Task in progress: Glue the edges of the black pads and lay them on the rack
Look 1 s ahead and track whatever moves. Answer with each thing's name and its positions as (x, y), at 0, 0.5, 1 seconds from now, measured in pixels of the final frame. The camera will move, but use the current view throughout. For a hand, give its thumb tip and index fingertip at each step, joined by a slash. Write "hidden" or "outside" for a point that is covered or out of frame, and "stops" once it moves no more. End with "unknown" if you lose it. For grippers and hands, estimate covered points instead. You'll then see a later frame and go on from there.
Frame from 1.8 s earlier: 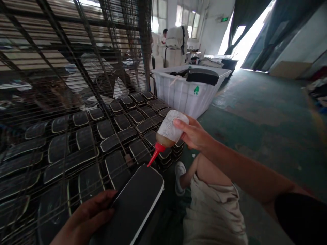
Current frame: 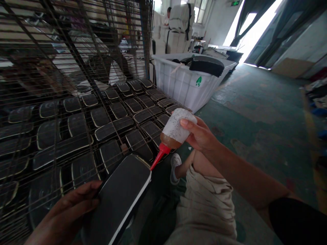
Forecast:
glue bottle with red nozzle: (176, 130) (174, 129) (169, 140)
left hand: (107, 199)/(101, 187) (113, 197)/(106, 187) (111, 196)/(107, 185)
right hand: (180, 120)/(176, 119) (178, 119)/(178, 120) (172, 131)/(173, 128)

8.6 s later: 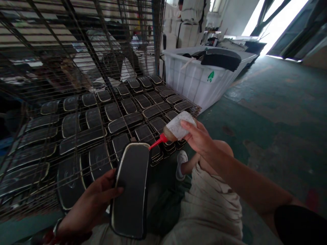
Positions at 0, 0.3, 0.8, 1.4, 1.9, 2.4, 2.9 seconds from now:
glue bottle with red nozzle: (177, 128) (177, 134) (174, 149) (176, 166) (179, 170) (165, 153) (160, 159)
black pad with white edge: (131, 189) (132, 188) (133, 186) (130, 180) (126, 175) (134, 171) (141, 178)
left hand: (130, 185)/(132, 173) (130, 183)/(133, 171) (133, 180)/(134, 166) (125, 177)/(126, 166) (116, 173)/(119, 161) (124, 174)/(123, 163) (128, 179)/(128, 166)
right hand: (180, 121)/(180, 120) (179, 128)/(178, 126) (176, 145)/(176, 137) (183, 173)/(175, 145) (188, 180)/(178, 148) (169, 144)/(167, 146) (161, 157)/(160, 139)

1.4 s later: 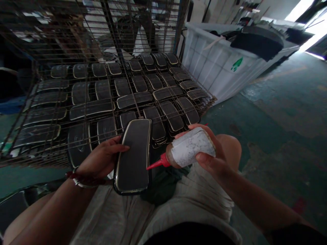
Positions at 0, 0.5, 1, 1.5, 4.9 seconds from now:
glue bottle with red nozzle: (189, 148) (192, 153) (176, 135) (171, 139) (205, 87)
black pad with white edge: (134, 155) (131, 150) (139, 148) (146, 155) (132, 60)
left hand: (133, 150)/(135, 140) (124, 145)/(127, 135) (131, 148)/(132, 137) (135, 152)/(136, 141) unknown
right hand: (197, 156)/(191, 128) (201, 163)/(193, 132) (183, 126)/(178, 128) (175, 136)/(173, 120) (209, 85)/(204, 82)

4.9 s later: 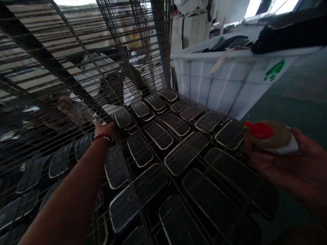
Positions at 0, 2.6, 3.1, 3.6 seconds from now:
glue bottle with red nozzle: (271, 137) hidden outside hidden

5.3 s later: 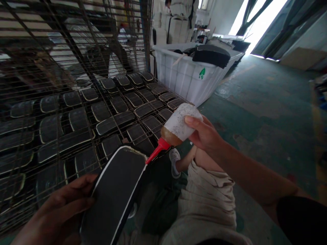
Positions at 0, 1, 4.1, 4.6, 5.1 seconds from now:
glue bottle with red nozzle: (180, 126) (168, 143) (190, 102) (145, 181) (150, 169)
black pad with white edge: hidden (119, 193) (93, 170) (126, 162) hidden
right hand: (185, 116)/(179, 116) (169, 138)/(170, 130) (201, 97)/(188, 98) (152, 168)/(145, 168) (157, 158)/(151, 158)

